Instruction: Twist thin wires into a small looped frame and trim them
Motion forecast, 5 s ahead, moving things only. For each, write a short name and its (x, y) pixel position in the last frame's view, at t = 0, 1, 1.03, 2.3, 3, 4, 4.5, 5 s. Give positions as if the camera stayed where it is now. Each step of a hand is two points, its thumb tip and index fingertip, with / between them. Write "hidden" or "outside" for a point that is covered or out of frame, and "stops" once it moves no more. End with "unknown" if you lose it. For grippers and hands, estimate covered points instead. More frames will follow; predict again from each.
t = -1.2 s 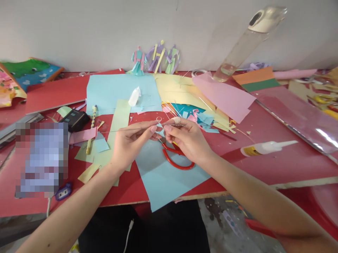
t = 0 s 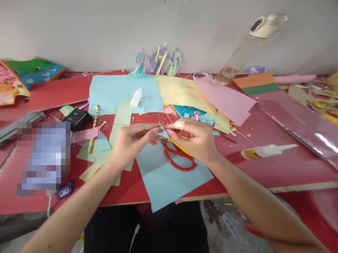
left hand: (159, 129)/(163, 127) (161, 131)/(163, 130) (161, 131)/(163, 130) (159, 127)/(159, 133) (159, 127)/(160, 130) (161, 137)/(164, 133) (162, 133)/(163, 134) (160, 130)/(160, 133)
right hand: (170, 129)/(164, 131) (167, 132)/(163, 134) (167, 132)/(163, 134) (169, 136)/(167, 138) (167, 133)/(166, 131) (173, 132)/(172, 143) (171, 135)/(170, 142) (169, 136)/(168, 142)

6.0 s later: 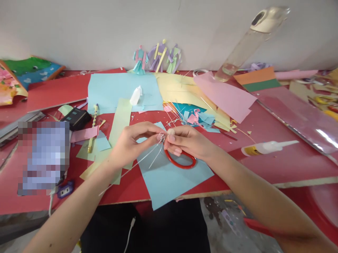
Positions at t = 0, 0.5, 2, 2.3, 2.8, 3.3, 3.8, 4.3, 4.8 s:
thin white looped wire frame: (162, 138) (163, 140) (161, 134) (162, 135) (162, 136) (161, 135) (163, 136) (166, 134) (167, 133)
left hand: (164, 136)/(169, 135) (163, 140)/(169, 142) (156, 133)/(157, 135) (155, 134)/(157, 138) (154, 131)/(153, 137) (154, 129)/(152, 135) (155, 125)/(153, 135) (157, 128)/(159, 134) (162, 131)/(163, 135)
right hand: (167, 137)/(166, 148) (167, 138)/(168, 150) (164, 129)/(164, 140) (164, 130)/(166, 140) (164, 130)/(166, 141) (163, 130)/(165, 140) (164, 128)/(164, 137) (167, 126)/(166, 138) (168, 125)/(169, 138)

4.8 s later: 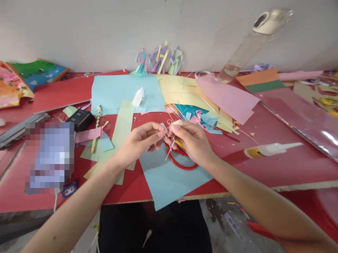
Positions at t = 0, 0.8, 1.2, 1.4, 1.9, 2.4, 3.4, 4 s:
thin white looped wire frame: (170, 134) (165, 143) (165, 142) (164, 137) (184, 165) (172, 214) (175, 226) (177, 224)
scissors with red and yellow handles: (170, 142) (170, 142) (170, 142) (170, 142) (176, 145) (212, 192) (207, 207) (207, 207)
left hand: (165, 132)/(166, 135) (167, 141)/(165, 148) (168, 145)/(168, 149) (164, 142)/(163, 144) (176, 164)/(176, 165) (166, 204)/(163, 205) (173, 216)/(165, 213) (170, 214)/(168, 216)
right hand: (171, 126)/(172, 139) (170, 140)/(168, 140) (166, 136)/(168, 137) (176, 127)/(173, 133) (179, 153)/(174, 143) (207, 231)/(193, 174) outside/(197, 200) outside/(199, 202)

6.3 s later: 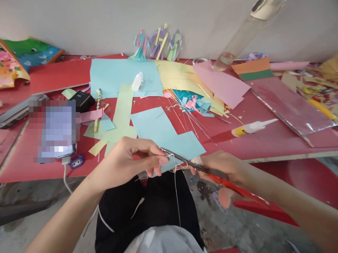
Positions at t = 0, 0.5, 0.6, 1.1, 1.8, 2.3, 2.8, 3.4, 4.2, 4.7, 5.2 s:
thin white looped wire frame: (173, 164) (174, 166) (174, 166) (174, 169) (173, 171) (176, 167) (170, 158) (174, 144) (174, 155) (176, 162) (177, 168)
scissors with red and yellow handles: (203, 169) (205, 170) (205, 170) (203, 169) (200, 167) (200, 162) (204, 144) (181, 128) stops
left hand: (168, 160)/(163, 169) (170, 160)/(166, 168) (169, 160)/(165, 168) (170, 162)/(167, 169) (170, 165)/(166, 169) (174, 158)/(170, 165) (168, 150)/(165, 158) (174, 146)/(170, 149) (179, 153)/(170, 162) (175, 157)/(170, 168) (168, 160)/(166, 170)
right hand: (208, 208)/(194, 177) (203, 213)/(191, 172) unknown

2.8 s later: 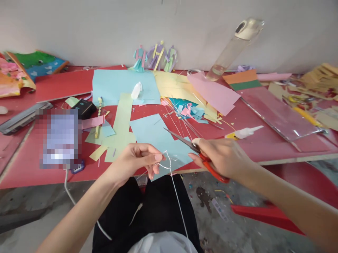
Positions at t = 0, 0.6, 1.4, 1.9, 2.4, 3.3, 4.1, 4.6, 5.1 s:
thin white looped wire frame: (167, 162) (170, 149) (170, 159) (172, 166) (173, 171) (174, 183) (169, 179) (172, 182) (168, 184)
scissors with red and yellow handles: (198, 149) (176, 134) stops
left hand: (165, 155)/(162, 161) (170, 151)/(167, 153) (174, 157)/(167, 165) (171, 161)/(167, 172) (165, 164)/(164, 173) (162, 175)/(159, 184) (159, 174)/(159, 177) (163, 177)/(158, 180) (151, 178)/(150, 186)
right hand: (191, 150)/(194, 152) (193, 143)/(185, 143) (170, 152)/(174, 159) (173, 159)/(178, 166) (175, 162)/(175, 168) (172, 175)/(176, 179) (172, 170)/(170, 173) (175, 177)/(176, 184) (171, 180)/(175, 188)

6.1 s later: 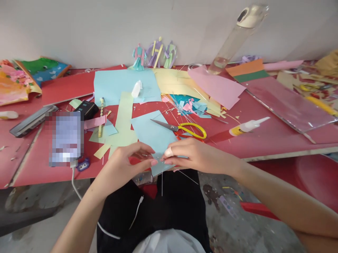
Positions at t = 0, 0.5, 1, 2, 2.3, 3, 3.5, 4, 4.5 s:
thin white looped wire frame: (163, 162) (155, 149) (153, 145) (141, 148) (142, 144) (142, 147) (150, 145) (153, 144) (157, 146)
narrow pale yellow paper strip: hidden hidden hidden (173, 177) (194, 136) (176, 149) (176, 155) (176, 156) (181, 156)
left hand: (156, 159)/(153, 154) (155, 150)/(151, 150) (152, 145)/(148, 144) (140, 147)/(138, 138) (140, 142)/(138, 138) (141, 144)/(137, 140) (151, 146)/(148, 142) (157, 147)/(155, 148) (159, 149)/(157, 146)
right hand: (165, 162)/(163, 163) (154, 151)/(158, 150) (173, 108)/(166, 115) (177, 158)/(168, 158) (168, 136)/(163, 138) (156, 142)/(150, 140) (156, 141)/(153, 147) (158, 141)/(155, 147) (162, 142)/(159, 149)

